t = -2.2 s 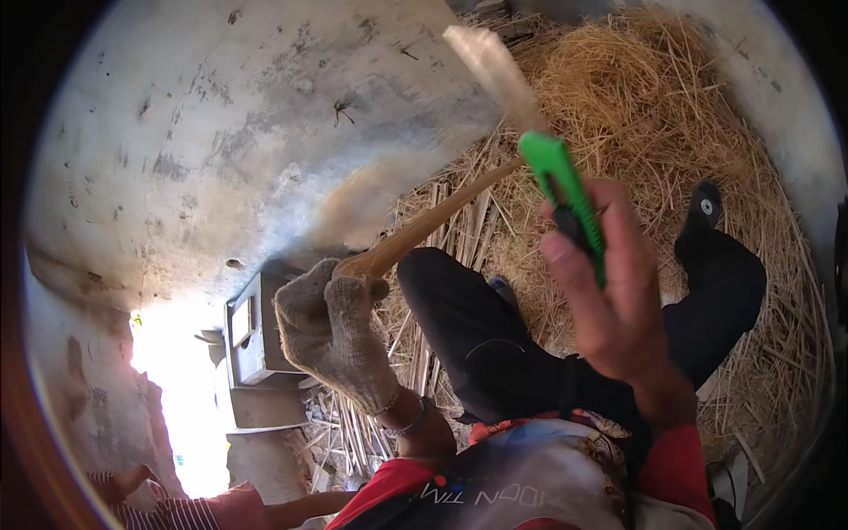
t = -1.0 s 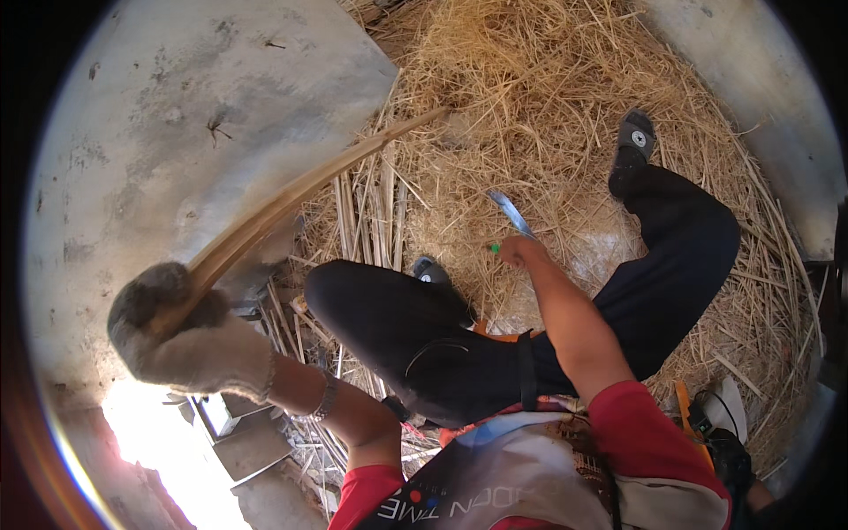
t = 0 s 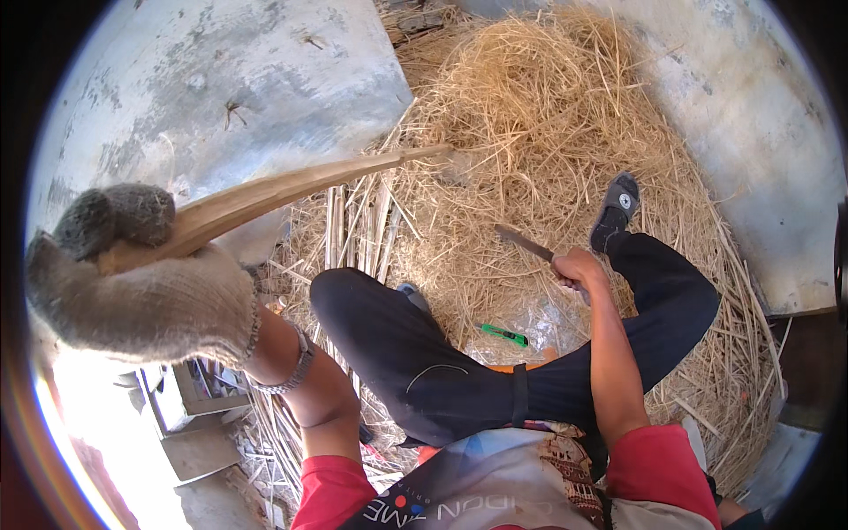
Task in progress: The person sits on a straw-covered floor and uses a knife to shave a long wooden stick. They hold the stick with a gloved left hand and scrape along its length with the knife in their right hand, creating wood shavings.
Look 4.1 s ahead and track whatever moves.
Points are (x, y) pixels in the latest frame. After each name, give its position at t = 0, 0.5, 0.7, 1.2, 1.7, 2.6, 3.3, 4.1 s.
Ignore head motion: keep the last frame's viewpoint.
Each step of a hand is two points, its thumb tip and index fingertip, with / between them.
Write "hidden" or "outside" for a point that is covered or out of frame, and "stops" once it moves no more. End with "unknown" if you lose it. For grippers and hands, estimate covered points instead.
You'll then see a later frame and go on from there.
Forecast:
long wooden stick: (278, 192) (245, 237) (259, 237) (255, 249) (263, 224) (246, 189) (228, 180) (278, 201)
long steel knife: (541, 252) (543, 236) (539, 224) (517, 229) (478, 247) (475, 242) (455, 240) (453, 234)
right hand: (561, 277)/(564, 283) (553, 301)/(561, 317) (553, 309)/(555, 326) (541, 324)/(544, 341) (500, 354)/(511, 344) (486, 306)/(508, 304) (481, 320)/(490, 300) (479, 313)/(489, 304)

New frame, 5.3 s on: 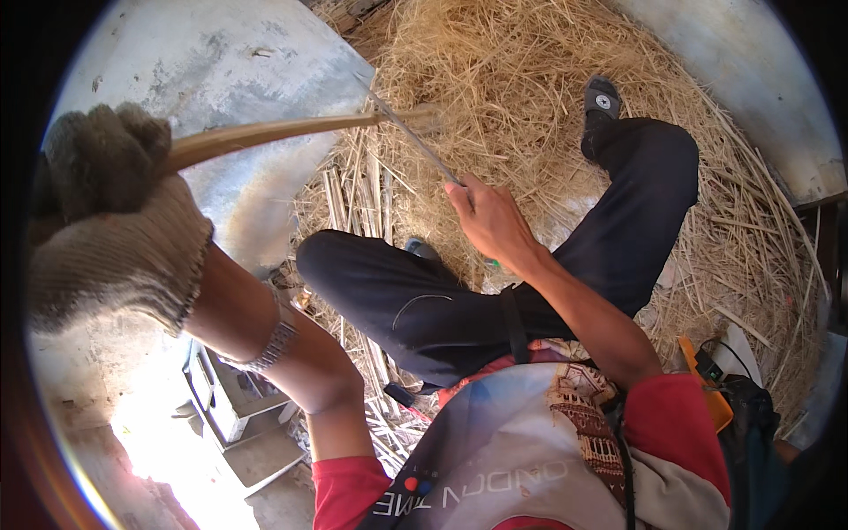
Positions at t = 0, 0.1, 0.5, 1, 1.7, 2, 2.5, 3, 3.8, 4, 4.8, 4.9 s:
long wooden stick: (265, 132) (262, 130) (242, 164) (216, 176) (231, 156) (232, 156) (222, 173) (222, 175) (234, 160) (222, 162) (238, 138) (231, 135)
long steel knife: (421, 146) (397, 140) (357, 165) (328, 159) (377, 143) (345, 155) (341, 158) (347, 161) (432, 135) (381, 115) (433, 153) (403, 139)
right hand: (450, 188)/(461, 198) (439, 195)/(450, 200) (410, 216)/(427, 216) (396, 217)/(413, 216) (418, 199)/(431, 210) (401, 208)/(417, 215) (393, 207)/(409, 212) (394, 201)/(409, 204) (456, 171)/(475, 185) (432, 181)/(449, 181) (447, 192)/(462, 198) (432, 196)/(450, 198)

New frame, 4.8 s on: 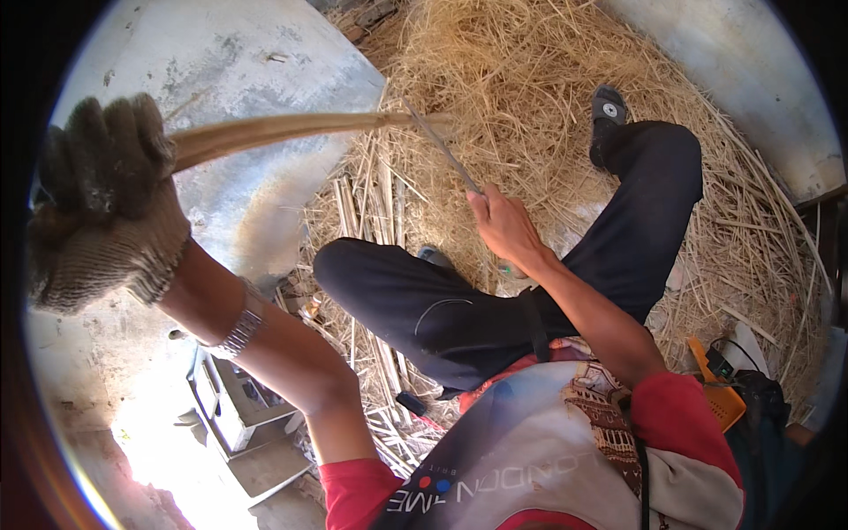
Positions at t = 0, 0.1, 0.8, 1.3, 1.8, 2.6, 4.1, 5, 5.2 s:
long wooden stick: (276, 127) (268, 124) (286, 121) (292, 123) (300, 106) (337, 120) (336, 137) (334, 141) (335, 132)
long steel knife: (450, 159) (424, 144) (413, 129) (447, 150) (438, 151) (421, 131) (396, 125) (433, 130) (401, 131)
right hand: (465, 197)/(479, 203) (454, 200)/(469, 202) (440, 191)/(453, 195) (458, 183)/(468, 192) (449, 187)/(459, 197) (453, 179)/(459, 184) (443, 174)/(453, 178) (453, 179)/(460, 185) (435, 189)/(449, 196)

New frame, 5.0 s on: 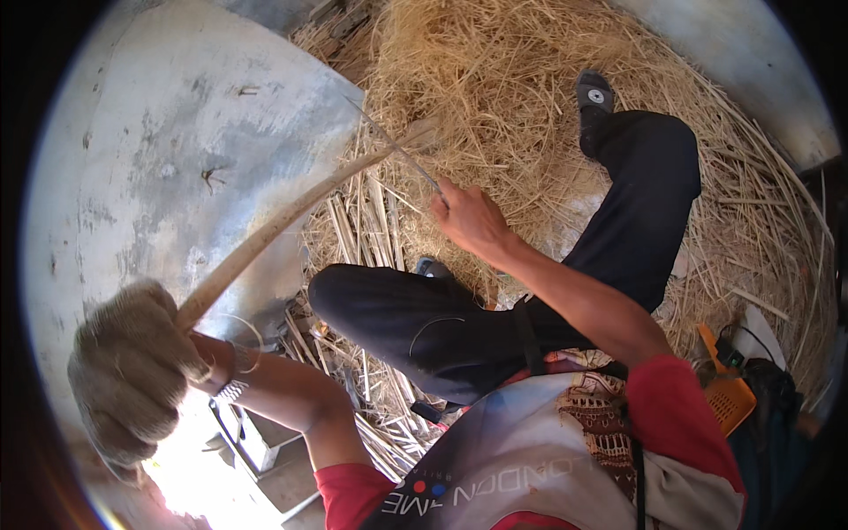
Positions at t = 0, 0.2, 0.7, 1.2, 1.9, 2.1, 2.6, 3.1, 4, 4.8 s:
long wooden stick: (281, 221) (280, 212) (287, 243) (289, 241) (271, 235) (264, 234) (245, 231) (249, 223) (250, 206) (240, 199)
long steel knife: (404, 155) (370, 164) (354, 186) (386, 190) (365, 192) (377, 180) (379, 189) (353, 180) (378, 158) (357, 158)
left hand: (150, 487)/(138, 429) (144, 470)/(141, 427) (183, 458)/(182, 435) (136, 462)/(156, 427) (98, 383)/(99, 343) (98, 340)/(108, 309) (63, 353)/(88, 316) (79, 317)/(97, 308) (49, 283)/(79, 299) (50, 289)/(85, 251)
right hand: (432, 203)/(440, 207) (412, 220)/(427, 223) (402, 233)/(418, 235) (420, 226)/(432, 231) (406, 238)/(424, 241) (415, 225)/(433, 226) (419, 245)/(434, 228) (386, 238)/(402, 230) (406, 199)/(418, 201) (387, 206)/(402, 207)

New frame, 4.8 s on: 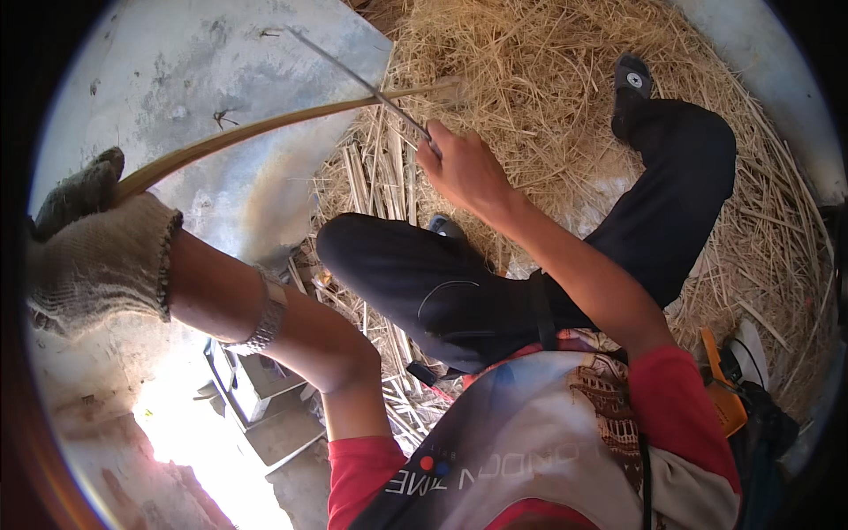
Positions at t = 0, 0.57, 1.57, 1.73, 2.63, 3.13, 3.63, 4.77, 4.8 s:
long wooden stick: (252, 130) (258, 119) (247, 115) (258, 110) (241, 134) (235, 145) (220, 167) (257, 178) (258, 177)
long steel knife: (384, 99) (416, 96) (401, 115) (405, 89) (373, 132) (393, 127) (420, 133) (439, 141) (436, 141)
right hand: (411, 153)/(427, 156) (444, 129)/(455, 131) (436, 153)/(455, 160) (441, 143)/(460, 147) (438, 198)/(456, 197) (443, 192)/(460, 193) (456, 174)/(472, 175) (490, 227)/(508, 211) (489, 232)/(508, 219)

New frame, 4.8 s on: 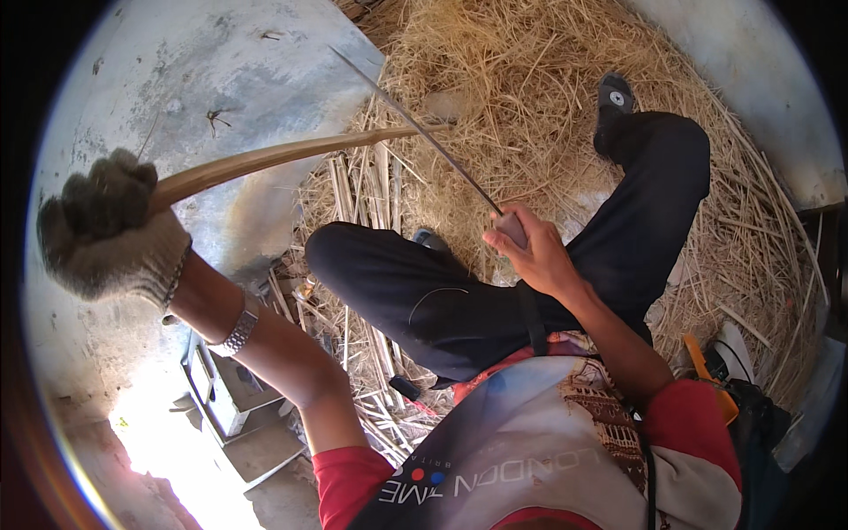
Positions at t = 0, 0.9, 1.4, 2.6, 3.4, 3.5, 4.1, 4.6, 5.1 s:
long wooden stick: (272, 155) (269, 148) (257, 170) (257, 142) (238, 159) (238, 170) (265, 150) (269, 152) (268, 143)
long steel knife: (437, 146) (414, 167) (397, 161) (403, 140) (403, 152) (412, 158) (394, 154) (388, 154) (352, 145)
left hand: (57, 202)/(86, 235) (58, 184)/(83, 212) (72, 179)/(92, 235) (60, 169)/(91, 181) (68, 161)/(93, 213) (69, 174)/(97, 220) (66, 182)/(93, 220) (58, 196)/(86, 202) (65, 199)/(81, 236)
right hand: (485, 235)/(503, 224) (445, 216)/(473, 230) (432, 203)/(461, 224) (442, 185)/(472, 214) (442, 204)/(467, 231) (445, 204)/(472, 232) (422, 196)/(452, 219) (426, 195)/(455, 220) (412, 188)/(442, 212)

